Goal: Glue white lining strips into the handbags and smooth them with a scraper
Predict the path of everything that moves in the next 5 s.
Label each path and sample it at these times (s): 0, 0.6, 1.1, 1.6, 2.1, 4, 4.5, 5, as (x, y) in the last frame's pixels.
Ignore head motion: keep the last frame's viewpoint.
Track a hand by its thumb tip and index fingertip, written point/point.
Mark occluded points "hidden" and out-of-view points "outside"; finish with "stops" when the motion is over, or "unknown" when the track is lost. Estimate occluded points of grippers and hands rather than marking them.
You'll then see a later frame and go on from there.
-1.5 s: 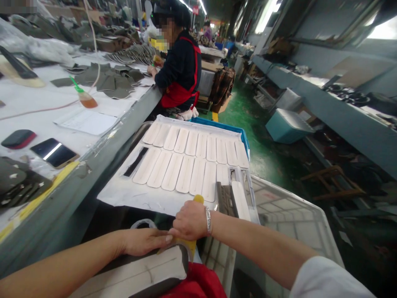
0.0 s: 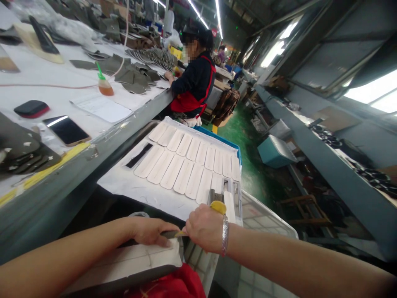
yellow plastic scraper: (216, 209) (219, 217) (200, 256) (201, 257) (206, 227) (193, 274) (181, 270) (184, 283)
olive handbag with white lining: (127, 267) (125, 263) (126, 265) (129, 267) (136, 261) (119, 265) (120, 259) (113, 275)
left hand: (169, 247)/(181, 235) (167, 246)/(178, 238) (166, 248)/(178, 237) (168, 250)/(179, 234) (171, 248)/(180, 233) (160, 268)/(181, 230) (147, 275)/(178, 237) (157, 272)/(176, 233)
right hand: (188, 231)/(193, 231) (184, 235)/(190, 236) (184, 233)/(195, 236) (187, 230)/(200, 239) (199, 203)/(197, 227) (193, 268)/(187, 270) (185, 267)/(175, 274) (186, 270)/(179, 274)

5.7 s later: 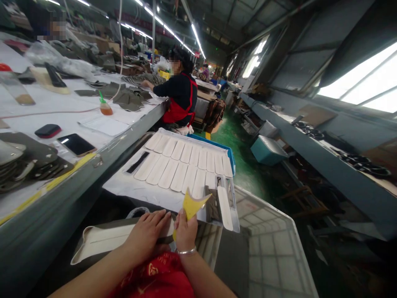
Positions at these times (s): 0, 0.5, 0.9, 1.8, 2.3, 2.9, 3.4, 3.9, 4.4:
yellow plastic scraper: (190, 209) (153, 213) (114, 214) (96, 219) (99, 221) (109, 223) (136, 220) (88, 295) (65, 291)
olive handbag with white lining: (121, 238) (130, 234) (125, 228) (136, 234) (124, 236) (106, 238) (120, 234) (127, 241) (125, 239)
left hand: (165, 246)/(170, 215) (92, 237)/(94, 217) (68, 227)/(99, 218) (81, 253)/(91, 246) unknown
right hand: (183, 208)/(181, 215) (151, 213)/(154, 217) (121, 214)/(116, 206) (63, 226)/(81, 216) (72, 223)/(89, 216) (88, 218)/(103, 218) (131, 207)/(143, 211) (84, 286)/(98, 286) (58, 290)/outside

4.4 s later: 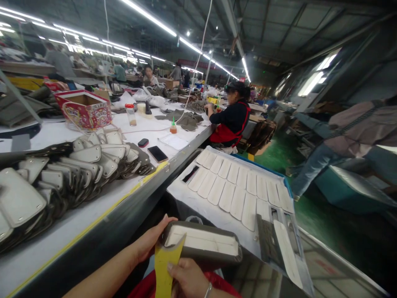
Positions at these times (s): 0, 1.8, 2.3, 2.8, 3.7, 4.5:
yellow plastic scraper: (166, 267) hidden hidden hidden (246, 244) (250, 244)
olive handbag with white lining: (202, 243) (209, 239) (209, 242) (210, 248) (220, 243) (219, 246)
left hand: (167, 216)/(178, 219) (182, 217)/(180, 220) (191, 228)/(188, 226) (204, 229)/(203, 214) (247, 223)/(243, 232) (247, 238)/(241, 244)

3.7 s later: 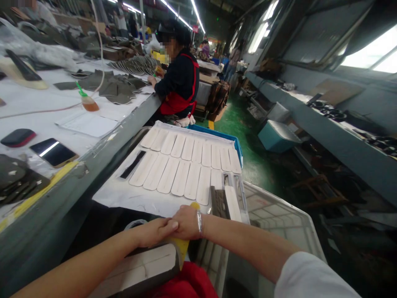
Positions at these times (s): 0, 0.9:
left hand: (178, 222)/(180, 228) (180, 239)/(177, 244)

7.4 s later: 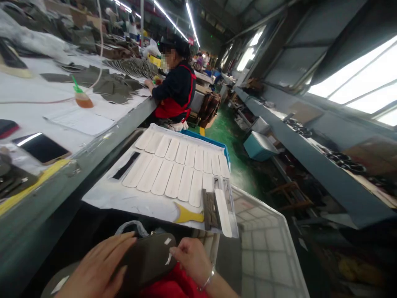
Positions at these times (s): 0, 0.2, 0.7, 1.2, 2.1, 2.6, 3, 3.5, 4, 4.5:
olive handbag with white lining: (127, 265) (111, 277) (115, 272) (118, 267) (113, 268) (105, 267) (105, 271) (104, 270) (120, 270) (121, 267)
left hand: (135, 264)/(145, 239) (159, 272)/(166, 232) (164, 262)/(170, 235) (164, 259)/(170, 233) (29, 296)/outside (39, 289)/outside (38, 287)/outside (41, 287)/(63, 261) outside/(107, 248) (105, 294)/(117, 246)
right hand: (172, 247)/(177, 258) (173, 250)/(177, 258) (175, 251)/(179, 258) (176, 250)/(181, 256) outside/(76, 257) outside/(72, 257) outside/(76, 255) outside/(87, 273) outside/(137, 239) (129, 296)/(130, 244)

